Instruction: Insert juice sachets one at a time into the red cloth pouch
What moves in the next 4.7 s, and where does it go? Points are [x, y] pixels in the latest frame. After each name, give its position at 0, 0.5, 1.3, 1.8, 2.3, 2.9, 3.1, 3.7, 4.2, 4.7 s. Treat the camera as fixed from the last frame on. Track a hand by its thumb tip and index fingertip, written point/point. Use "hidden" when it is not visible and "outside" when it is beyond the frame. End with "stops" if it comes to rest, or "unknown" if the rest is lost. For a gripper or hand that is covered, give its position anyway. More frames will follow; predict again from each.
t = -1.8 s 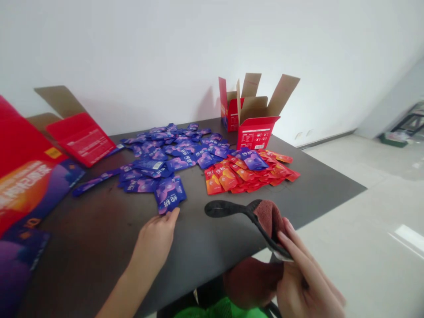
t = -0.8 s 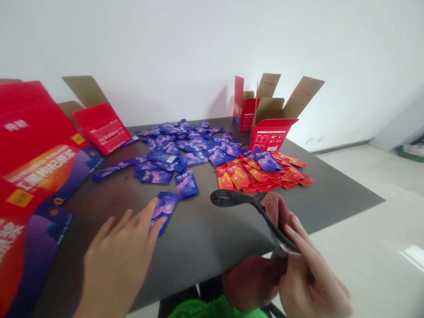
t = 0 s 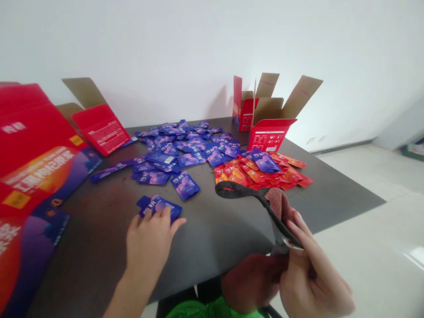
red-brown cloth with black trim and loop: [270, 249] [203, 248] [179, 258] [189, 263] [196, 251] [191, 266] [195, 254] [196, 264] [198, 237] [207, 252]
purple juice sachet: [161, 208] [157, 230] [156, 233] [154, 222] [146, 239] [166, 217] [162, 226] [173, 213] [171, 215] [176, 219]
left hand: [177, 218]/[167, 213] [152, 255]/[161, 234] [158, 252]/[164, 239] [136, 285]/[157, 263] [137, 282]/[160, 259] [153, 259]/[172, 245] [152, 260]/[171, 244] [163, 254]/[179, 241] [165, 251]/[180, 242] [164, 252]/[181, 238]
right hand: [292, 245]/[291, 227] [211, 225]/[189, 209] [177, 223]/[156, 211] [152, 262]/[144, 253] [164, 217]/[152, 218] [171, 241]/[158, 237] [172, 225]/[161, 221] [180, 232]/[165, 228] [183, 196]/[174, 196] [181, 226]/[172, 220]

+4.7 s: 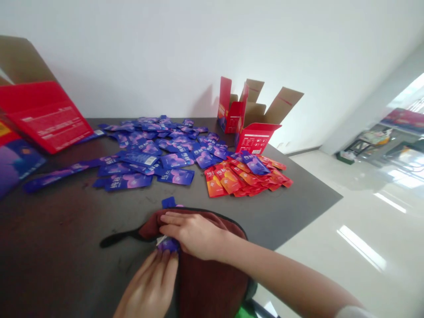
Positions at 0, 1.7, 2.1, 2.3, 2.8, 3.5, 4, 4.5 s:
red-brown cloth with black trim and loop: [205, 266] [337, 304] [347, 266] [347, 266] [339, 263] [310, 268] [307, 267] [254, 274]
purple juice sachet: [169, 234] [185, 141] [251, 143] [249, 159] [257, 161] [264, 158] stops
purple juice sachet: [176, 177] [176, 177] [176, 177] [176, 177] [176, 177] [176, 177] [182, 176] [161, 226]
left hand: [155, 279]/[173, 255] [219, 162]/[214, 157] [280, 148]/[273, 148] [280, 170]/[274, 166] [291, 170]/[278, 165] [175, 186]/[169, 177] [198, 183]/[189, 180] [158, 260]/[169, 239]
right hand: [173, 240]/[160, 234] [358, 266]/[359, 248] [368, 265]/[376, 250] [364, 264]/[368, 248] [362, 266]/[368, 250] [334, 276]/[327, 256] [326, 269]/[331, 250] [262, 254]/[248, 235]

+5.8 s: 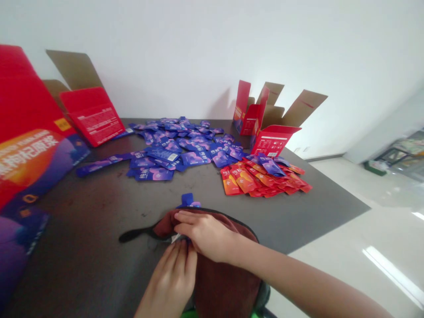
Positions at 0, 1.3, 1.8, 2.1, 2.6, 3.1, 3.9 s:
red-brown cloth with black trim and loop: [217, 268] [225, 260] [218, 238] [227, 239] [361, 290] [368, 276] [371, 287]
purple juice sachet: [189, 210] [193, 206] [188, 214] [189, 213] [279, 141] [291, 158] [305, 162]
left hand: [176, 268]/[190, 247] [178, 250]/[195, 239] [179, 250]/[197, 236] [164, 244]/[186, 227] [273, 148]/[260, 150] [293, 169]/[287, 170] [209, 197]/[202, 189]
right hand: [186, 238]/[176, 233] [198, 222]/[182, 219] [191, 201]/[180, 200] [226, 185]/[210, 175] [406, 283]/[416, 263] [400, 279]/[411, 263] [405, 291]/outside

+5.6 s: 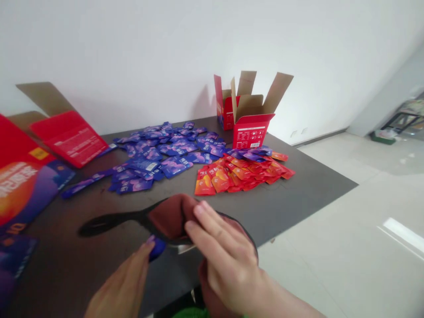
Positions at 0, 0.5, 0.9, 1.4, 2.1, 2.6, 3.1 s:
red-brown cloth with black trim and loop: [202, 249] [187, 266] [181, 285] [193, 250] [194, 257] [184, 250] [198, 246]
purple juice sachet: hidden [153, 240] [159, 234] [155, 231] [160, 229] [165, 225] [167, 226]
right hand: [211, 249]/[189, 229] [152, 235]/[148, 237] [159, 235]/[145, 237] [163, 209]/[155, 211] [163, 232]/[155, 230] [166, 205]/[149, 204] [171, 210]/[162, 213]

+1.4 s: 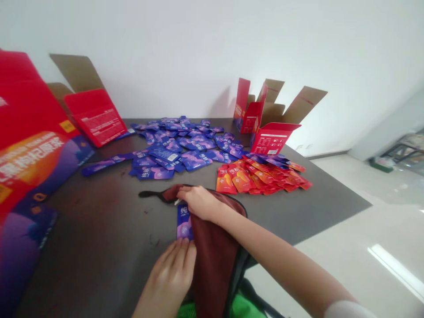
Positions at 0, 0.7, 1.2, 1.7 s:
red-brown cloth with black trim and loop: [215, 246] [220, 253] [217, 244] [222, 243]
purple juice sachet: [184, 222] [188, 221] [191, 217] [193, 219]
left hand: [179, 263]/[193, 248] [186, 257]/[196, 244] [181, 254]/[197, 243] [186, 251]/[201, 239]
right hand: [187, 201]/[178, 202] [188, 224]/[179, 221] [198, 197]/[182, 194] [194, 204]/[185, 205]

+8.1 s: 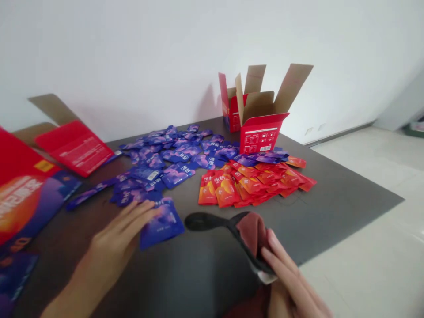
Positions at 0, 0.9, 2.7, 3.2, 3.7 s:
red-brown cloth with black trim and loop: hidden outside [189, 271] [199, 281] [297, 313]
purple juice sachet: [160, 223] [159, 259] hidden [158, 254] [196, 146]
left hand: [141, 227]/[158, 209] [139, 315]/[169, 280] unknown

